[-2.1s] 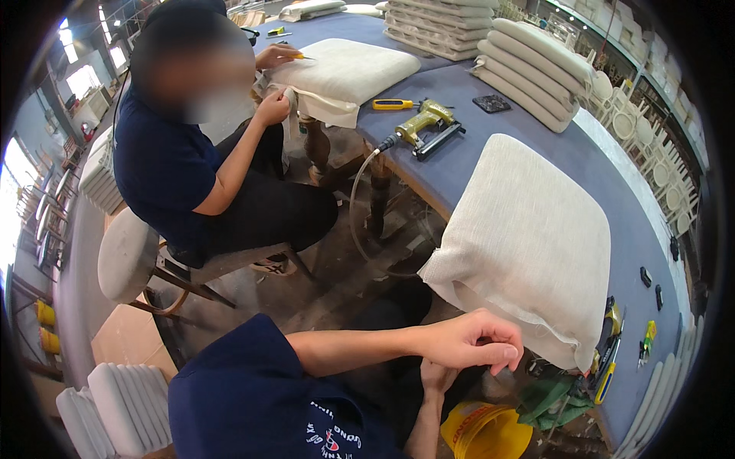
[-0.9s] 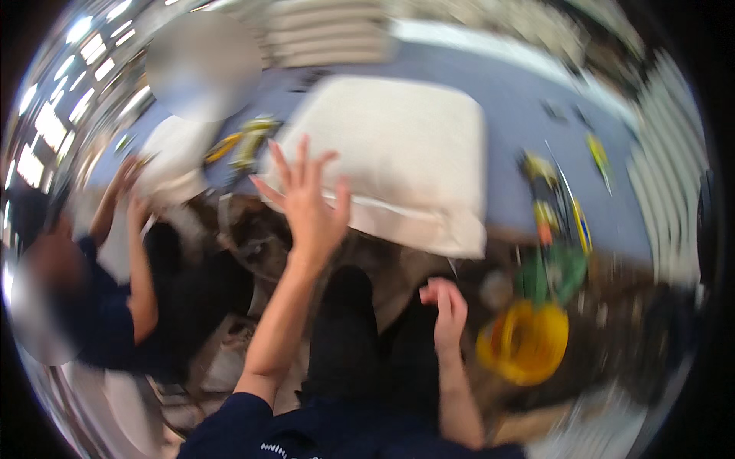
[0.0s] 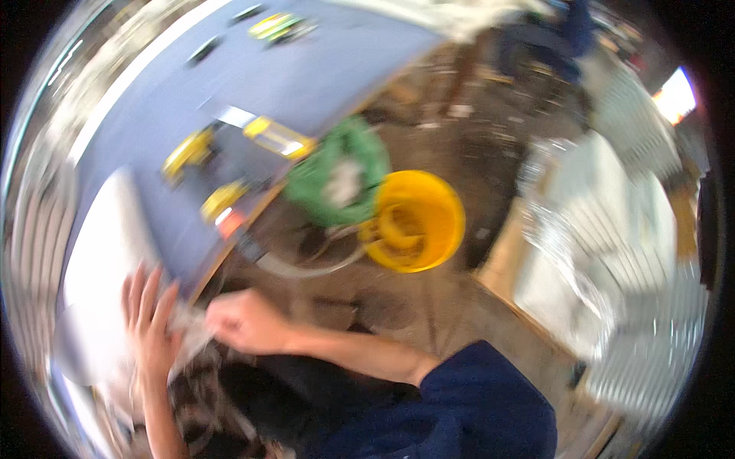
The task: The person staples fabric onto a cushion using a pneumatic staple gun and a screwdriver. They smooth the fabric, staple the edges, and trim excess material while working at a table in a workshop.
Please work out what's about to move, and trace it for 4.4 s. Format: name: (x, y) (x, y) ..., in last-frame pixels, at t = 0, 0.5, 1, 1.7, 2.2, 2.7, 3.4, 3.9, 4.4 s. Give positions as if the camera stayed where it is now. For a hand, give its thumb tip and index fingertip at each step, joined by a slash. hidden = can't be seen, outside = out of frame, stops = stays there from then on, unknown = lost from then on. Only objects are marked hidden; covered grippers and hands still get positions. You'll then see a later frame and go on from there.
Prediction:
cream fabric seat cushion: (115, 287) (115, 289) (129, 298) (129, 279) (135, 290) (129, 292) (131, 294) (129, 285) (133, 284)
yellow staple gun with orange coupling: (210, 178) (210, 178) (210, 178) (210, 178) (210, 178) (210, 178) (260, 287) (244, 314) (250, 317)
left hand: (176, 320)/(170, 285) (184, 285)/(188, 252) (173, 302)/(144, 249) (182, 291)/(147, 264) (168, 311)/(166, 261) (191, 281)/(188, 263) (184, 281)/(183, 257) stops
right hand: (212, 325)/(219, 321) (218, 283)/(236, 288) (197, 290)/(204, 286) (210, 329)/(218, 322) (187, 331)/(192, 324) (208, 337)/(216, 338) (223, 302)/(232, 265) (228, 335)/(223, 306) (228, 336)/(226, 310)

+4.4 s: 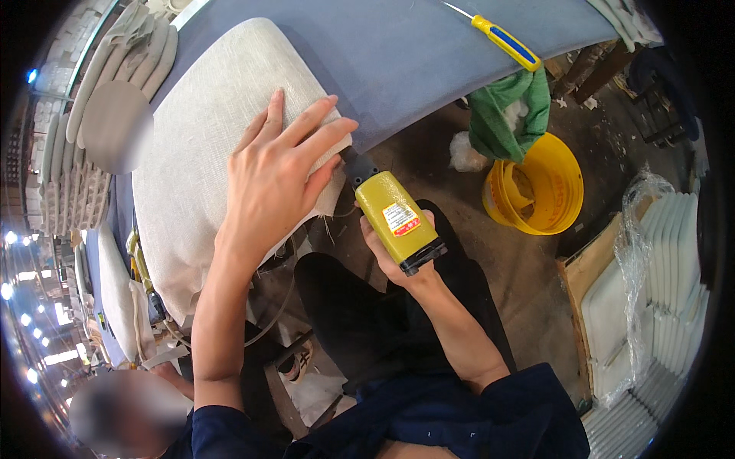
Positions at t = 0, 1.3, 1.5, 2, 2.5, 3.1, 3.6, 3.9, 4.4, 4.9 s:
cream fabric seat cushion: (224, 155) (258, 126) (258, 135) (244, 141) (230, 152) (216, 154) (217, 151) (226, 154) (233, 156) (232, 154)
yellow staple gun with orange coupling: (396, 218) (370, 13) (377, 16) (377, 16) (377, 16) (377, 16) (377, 16) (377, 16) (485, 119) (392, 213)
left hand: (329, 152)/(346, 126) (357, 321)/(356, 310) (359, 318)/(360, 306) (348, 320)/(353, 309) (303, 293)/(324, 278) (338, 150)/(342, 112) (338, 156)/(346, 123) (341, 149)/(345, 118) (346, 152)/(352, 107) (328, 154)/(349, 108)
right hand: (356, 234)/(366, 202) (374, 13)/outside (386, 73)/(373, 68) (351, 165)/(343, 175) (347, 178)/(347, 200) (339, 171)/(344, 197) (342, 173)/(352, 195) (387, 30)/outside (410, 143)/(427, 98) (368, 230)/(373, 195)

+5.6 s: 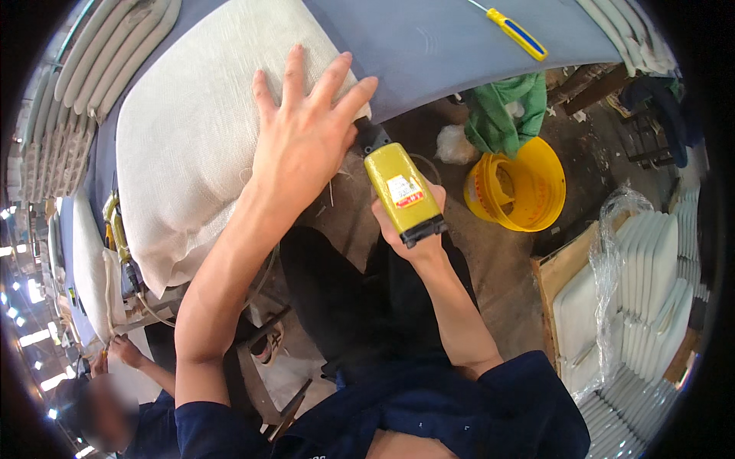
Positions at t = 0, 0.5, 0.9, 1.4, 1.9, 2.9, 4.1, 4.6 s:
cream fabric seat cushion: (224, 126) (220, 132) (207, 136) (209, 145) (210, 151) (209, 157) (203, 152) (203, 153)
yellow staple gun with orange coupling: (401, 189) (411, 176) (458, 47) (390, 10) stops
yellow and blue screwdriver: (506, 26) (506, 26) (506, 26) (511, 31) (685, 197) outside outside outside
left hand: (342, 125)/(368, 81) (350, 123)/(373, 80) (367, 108)/(366, 76) (280, 145)/(240, 91) (315, 139)/(271, 79) (318, 142)/(274, 80) (315, 160)/(277, 83) (319, 149)/(279, 85)
right hand: (369, 204)/(376, 177) (379, 197)/(385, 169) (429, 62)/(461, 41) (525, 51)/(531, 32) unknown

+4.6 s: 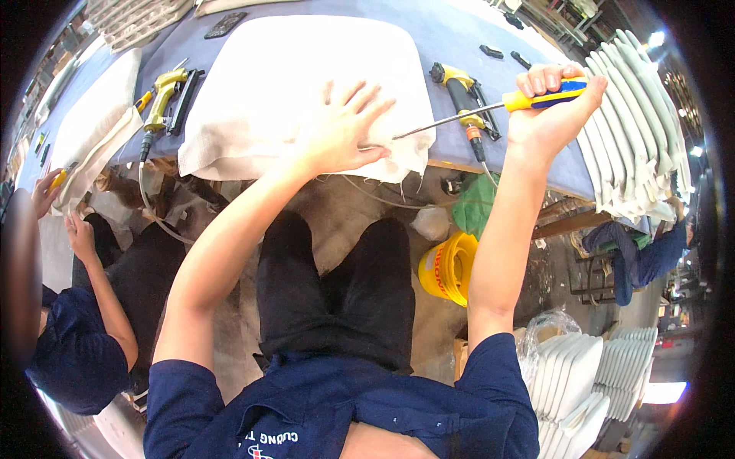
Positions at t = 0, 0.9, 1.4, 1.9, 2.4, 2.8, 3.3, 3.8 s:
yellow and blue screwdriver: (517, 102) (548, 111) (529, 104) (497, 109) stops
left hand: (383, 150)/(393, 97) (381, 156)/(394, 99) (377, 147)/(405, 125) (365, 143)/(394, 127) (363, 157)/(399, 125) (356, 151)/(396, 127) (350, 159)/(389, 144) (358, 162)/(401, 131)
right hand: (603, 79)/(562, 75) (610, 65)/(591, 86) (552, 128)/(552, 128) (386, 180)/(370, 178) (431, 149)/(411, 156) (421, 150)/(405, 171) (412, 161)/(401, 191) (412, 166)/(396, 194)

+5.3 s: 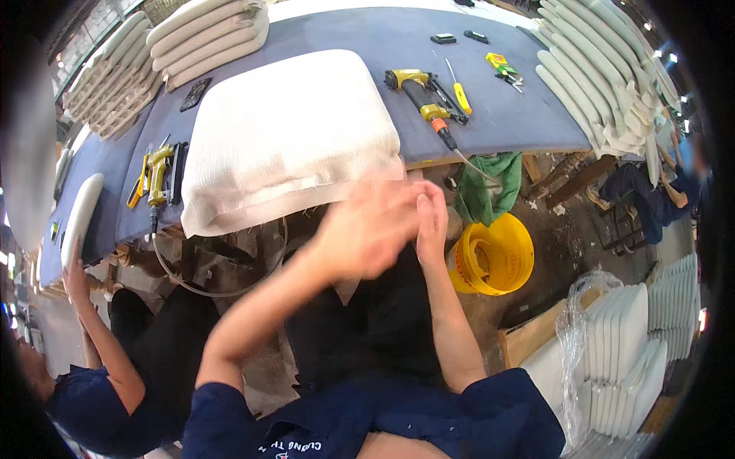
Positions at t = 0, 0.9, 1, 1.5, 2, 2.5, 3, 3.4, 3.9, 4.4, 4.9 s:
cream fabric seat cushion: (293, 138) (293, 138) (293, 138) (287, 141) (268, 163) (251, 149) stops
left hand: (384, 256)/(410, 232) (305, 265)/(302, 238) (284, 279)/(271, 259) (206, 212)/(220, 230) (266, 223)/(289, 244) (495, 263)/(461, 262) (321, 305)/(317, 305) (379, 309)/(391, 304) (389, 315)/(399, 310) (396, 331)/(407, 324) (404, 332)/(415, 326)
right hand: (423, 194)/(416, 185) (343, 287)/(336, 281) (318, 237)/(311, 233) (198, 149)/(194, 137) (222, 208)/(185, 188) (369, 154)/(341, 123) (369, 141)/(353, 118) (385, 123)/(373, 115) stops

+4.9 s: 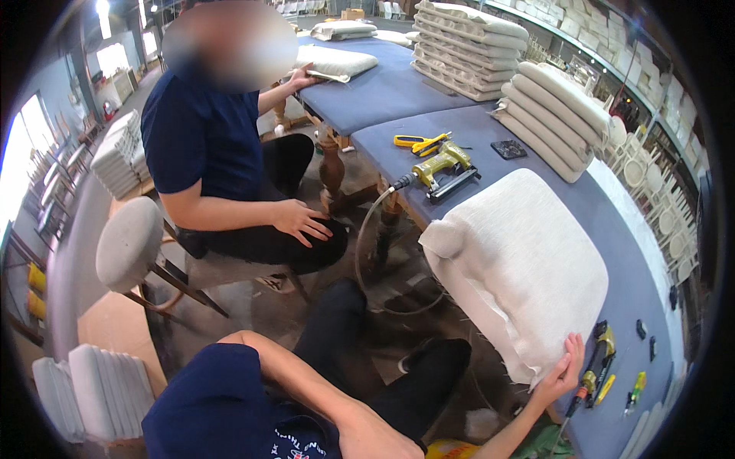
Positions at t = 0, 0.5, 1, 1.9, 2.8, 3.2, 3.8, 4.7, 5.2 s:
left hand: outside outside outside (412, 455)/(412, 455) (397, 341)/(417, 320) (333, 192)/(314, 144) (449, 401)/(463, 395) (376, 341)/(389, 320) (406, 344)/(420, 327)
right hand: (569, 356)/(569, 342) (567, 357)/(566, 343) (570, 356)/(567, 344) (574, 355)/(570, 345) (631, 321)/(635, 281) outside (640, 368)/(653, 349) (595, 416)/(596, 415) (591, 436)/(587, 435)

